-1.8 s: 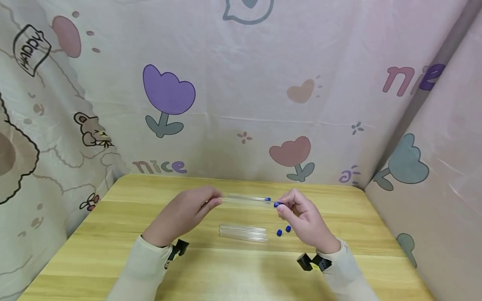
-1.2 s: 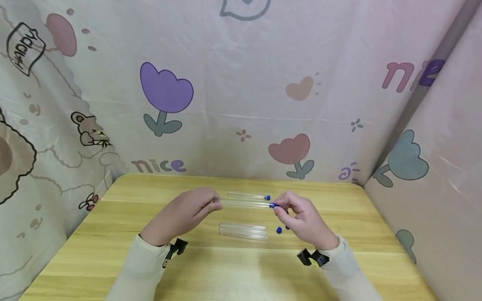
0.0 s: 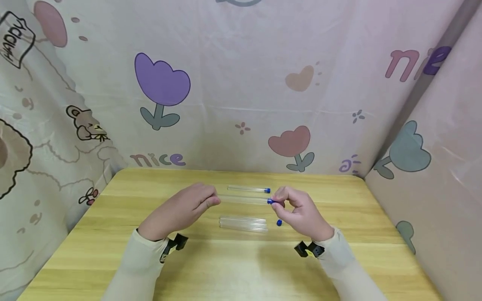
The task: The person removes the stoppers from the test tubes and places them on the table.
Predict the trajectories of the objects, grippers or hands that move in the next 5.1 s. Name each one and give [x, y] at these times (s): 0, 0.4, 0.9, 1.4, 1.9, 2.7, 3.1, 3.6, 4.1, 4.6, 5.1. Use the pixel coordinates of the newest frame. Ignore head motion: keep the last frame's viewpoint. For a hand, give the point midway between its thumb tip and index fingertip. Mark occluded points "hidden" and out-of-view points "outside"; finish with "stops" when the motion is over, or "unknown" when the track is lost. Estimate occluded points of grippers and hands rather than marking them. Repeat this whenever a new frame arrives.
left hand: [209, 206] [209, 205] [210, 204] [211, 197] [217, 192] [214, 202] stops

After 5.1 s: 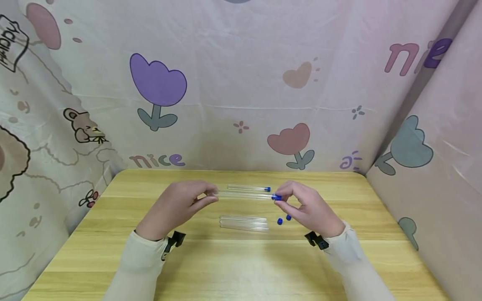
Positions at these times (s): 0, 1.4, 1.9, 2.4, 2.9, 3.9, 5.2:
clear test tube: [246, 196] [247, 191] [247, 192] [247, 192] [246, 192] [247, 191] [246, 206]
blue stopper: [276, 197] [279, 194] [280, 193] [279, 193] [278, 195] [280, 190] [284, 187]
left hand: [211, 200] [214, 192] [217, 196] [216, 194] [215, 195] [217, 196] [222, 204]
right hand: [271, 202] [272, 199] [273, 198] [273, 198] [271, 200] [274, 194] [277, 190]

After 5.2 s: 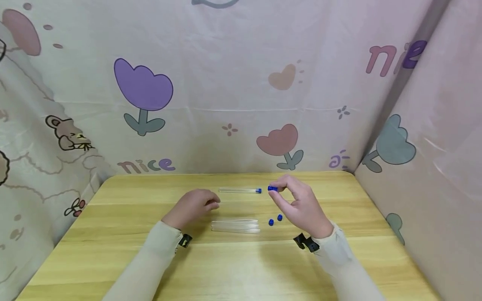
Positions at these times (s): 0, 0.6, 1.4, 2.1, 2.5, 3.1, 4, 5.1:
blue stopper: [273, 188] [269, 191] [265, 190] [263, 192] [262, 194] [279, 203] [274, 208] [274, 208]
left hand: [213, 207] [212, 214] [206, 191] [197, 186] [195, 188] [197, 195] [201, 196] [206, 205]
right hand: [265, 192] [263, 195] [260, 194] [259, 196] [259, 198] [274, 208] [263, 194] [262, 195]

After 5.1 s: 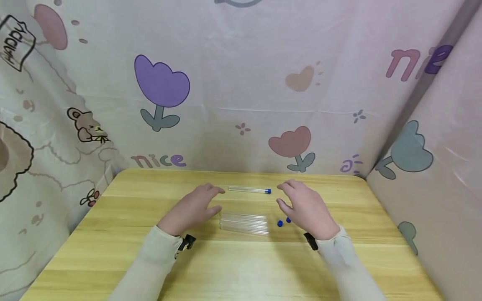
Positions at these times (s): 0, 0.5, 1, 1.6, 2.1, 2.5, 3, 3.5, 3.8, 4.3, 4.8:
blue stopper: [267, 191] [267, 191] [268, 189] [265, 188] [274, 181] [279, 187] [277, 191] [278, 192] [278, 192] [276, 197] [275, 199]
left hand: [217, 202] [223, 193] [225, 193] [224, 196] [216, 194] [213, 193] [212, 192] stops
right hand: [273, 196] [276, 193] [276, 193] [273, 197] [270, 185] [273, 190] [270, 194] [270, 195] [270, 195] [268, 201] [268, 204]

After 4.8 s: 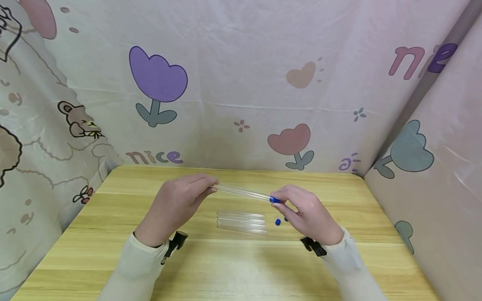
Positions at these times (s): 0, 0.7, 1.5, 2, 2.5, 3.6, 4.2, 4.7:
clear test tube: [243, 192] [242, 193] [244, 192] [243, 193] [244, 192] [243, 184] [246, 193] [244, 205]
blue stopper: [275, 200] [274, 200] [276, 198] [275, 200] [279, 196] [287, 185] stops
left hand: [211, 189] [209, 190] [211, 191] [211, 191] [212, 192] [211, 189] [221, 194] [224, 199]
right hand: [267, 205] [267, 205] [269, 203] [267, 206] [270, 201] [279, 191] stops

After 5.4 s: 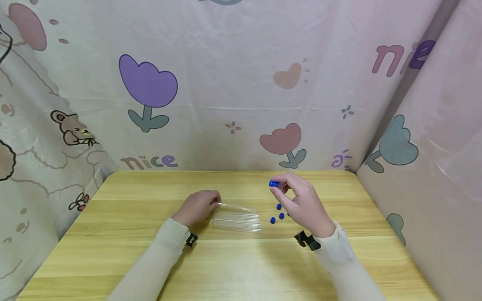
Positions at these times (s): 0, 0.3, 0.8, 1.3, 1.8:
blue stopper: [274, 184] [272, 184] [273, 182] [289, 194] [287, 205]
left hand: [214, 206] [213, 208] [212, 209] [203, 193] [198, 193]
right hand: [267, 189] [265, 189] [266, 186] [284, 198] [283, 209]

